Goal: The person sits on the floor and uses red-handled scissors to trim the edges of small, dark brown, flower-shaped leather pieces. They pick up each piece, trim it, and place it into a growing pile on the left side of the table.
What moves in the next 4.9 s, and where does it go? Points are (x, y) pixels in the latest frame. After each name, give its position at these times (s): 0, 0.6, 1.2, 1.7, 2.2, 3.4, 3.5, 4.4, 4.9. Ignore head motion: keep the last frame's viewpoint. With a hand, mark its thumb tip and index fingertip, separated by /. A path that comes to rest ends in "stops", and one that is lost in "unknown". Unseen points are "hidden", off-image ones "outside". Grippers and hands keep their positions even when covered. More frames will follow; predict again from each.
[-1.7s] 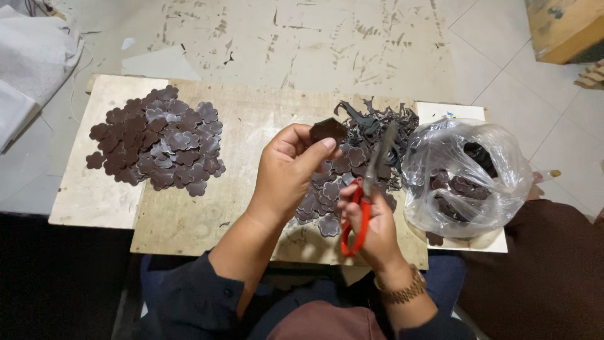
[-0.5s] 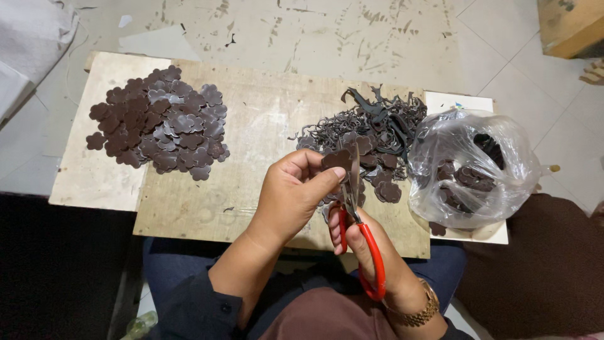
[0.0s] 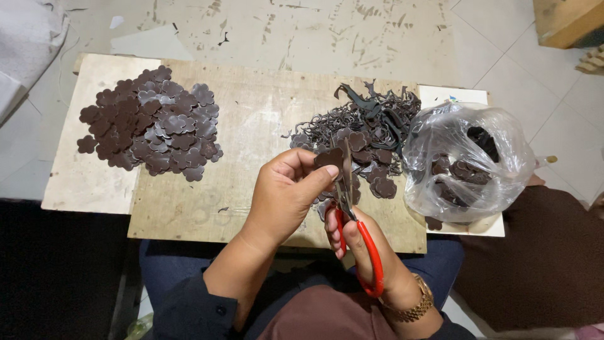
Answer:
dark brown flower-shaped leather piece: (328, 161) (327, 162) (329, 165) (334, 174) (327, 170) (330, 174) (329, 174) (317, 167) (313, 161)
left hand: (329, 169)/(328, 170) (330, 170)/(327, 170) (331, 172)/(329, 174) (336, 179)/(336, 178) (330, 172)/(330, 172) (331, 173)/(331, 175) (328, 170)/(331, 173) (320, 162)/(323, 166) (319, 164)/(316, 161)
right hand: (352, 225)/(330, 233) (347, 222)/(335, 234) (345, 222)/(333, 230) (353, 225)/(327, 232) (347, 221)/(329, 230) (345, 215)/(331, 229) (344, 215)/(332, 229) (339, 215)/(334, 231) (337, 215)/(335, 234)

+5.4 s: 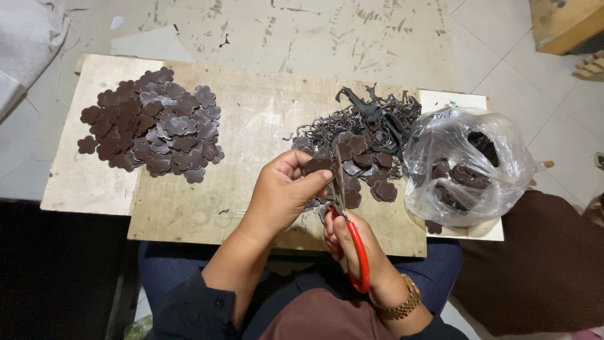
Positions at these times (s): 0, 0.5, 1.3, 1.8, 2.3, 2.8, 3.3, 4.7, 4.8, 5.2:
left hand: (327, 174)/(322, 170) (326, 172)/(320, 170) (322, 170)/(321, 164) (320, 169)/(319, 159) (321, 177)/(311, 154) (318, 175)/(309, 155) (322, 178)/(313, 160) (324, 172)/(319, 164) stops
right hand: (338, 218)/(334, 235) (338, 216)/(330, 234) (337, 219)/(332, 235) (337, 220)/(332, 237) (337, 223)/(330, 235) (338, 221)/(333, 238) (337, 224)/(323, 232) stops

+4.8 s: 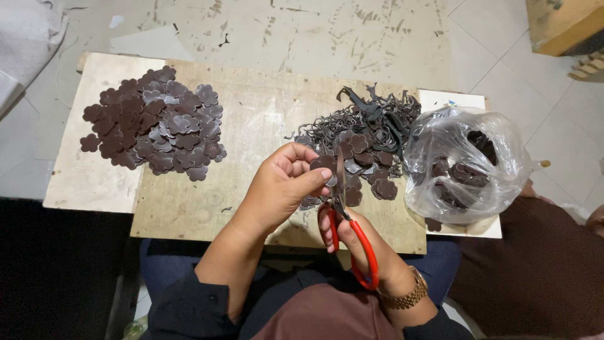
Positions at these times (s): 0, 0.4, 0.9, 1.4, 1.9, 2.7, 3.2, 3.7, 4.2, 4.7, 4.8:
dark brown flower-shaped leather piece: (324, 169) (324, 172) (317, 171) (317, 171) (327, 172) (324, 170) (324, 178) stops
left hand: (324, 171)/(319, 163) (325, 174)/(319, 165) (317, 173)/(312, 165) (320, 173)/(315, 168) (328, 173)/(327, 170) (326, 171)/(325, 168) (325, 179)/(323, 176) (326, 182)/(325, 180) (324, 184)/(322, 181) (327, 182)/(325, 181) (328, 184)/(327, 183)
right hand: (348, 223)/(324, 231) (343, 224)/(325, 232) (331, 226)/(319, 227) (328, 234)/(322, 224) (351, 234)/(328, 220) (349, 232)/(328, 224) (347, 233)/(321, 219) (349, 229)/(319, 216) (346, 230)/(312, 214) (345, 227)/(318, 234) (345, 228)/(319, 234)

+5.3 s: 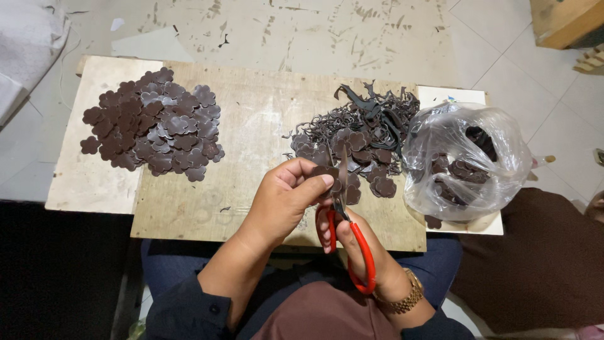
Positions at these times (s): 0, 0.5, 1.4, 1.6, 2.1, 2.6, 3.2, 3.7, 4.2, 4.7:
dark brown flower-shaped leather piece: (325, 178) (326, 177) (324, 174) (321, 173) (313, 168) (309, 169) (308, 168) (307, 162) (313, 167) (314, 168)
left hand: (326, 178)/(326, 181) (325, 177)/(325, 179) (322, 174)/(322, 172) (320, 172)/(318, 170) (316, 168)/(314, 167) (312, 166)/(309, 170) (313, 165)/(309, 170) (312, 164)/(316, 160) (316, 175)/(314, 167) (318, 176)/(316, 169)
right hand: (344, 222)/(321, 228) (345, 221)/(322, 231) (339, 215)/(327, 231) (338, 213)/(328, 231) (335, 213)/(330, 232) (331, 216)/(325, 233) (332, 213)/(328, 231) (332, 214)/(320, 224) stops

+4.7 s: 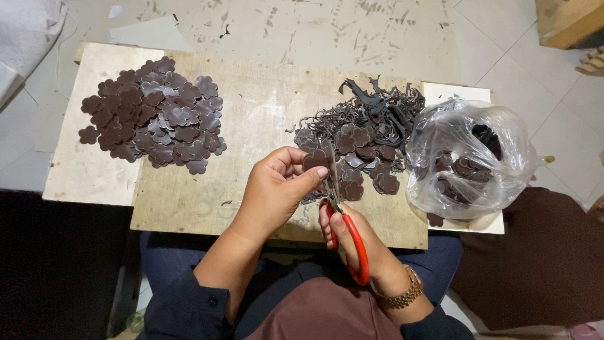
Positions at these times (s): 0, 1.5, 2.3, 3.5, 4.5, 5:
left hand: (321, 171)/(319, 164) (321, 172)/(319, 170) (327, 174)/(326, 174) (322, 170)/(323, 170) (314, 164)/(314, 161) (311, 167)/(311, 171)

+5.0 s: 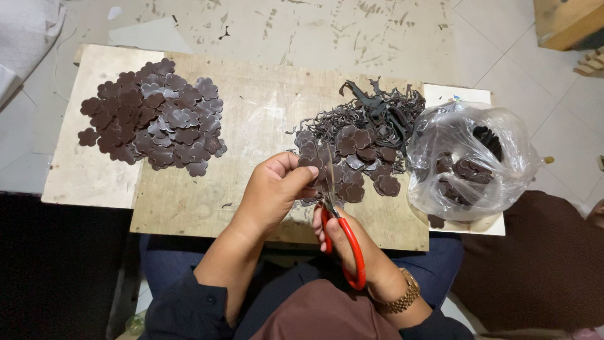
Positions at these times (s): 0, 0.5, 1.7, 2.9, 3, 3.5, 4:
left hand: (312, 169)/(311, 173) (313, 169)/(311, 175) (316, 174)/(315, 165) (308, 167)/(300, 152) stops
right hand: (331, 221)/(315, 228) (333, 216)/(319, 229) (335, 217)/(322, 232) (332, 218)/(327, 236) stops

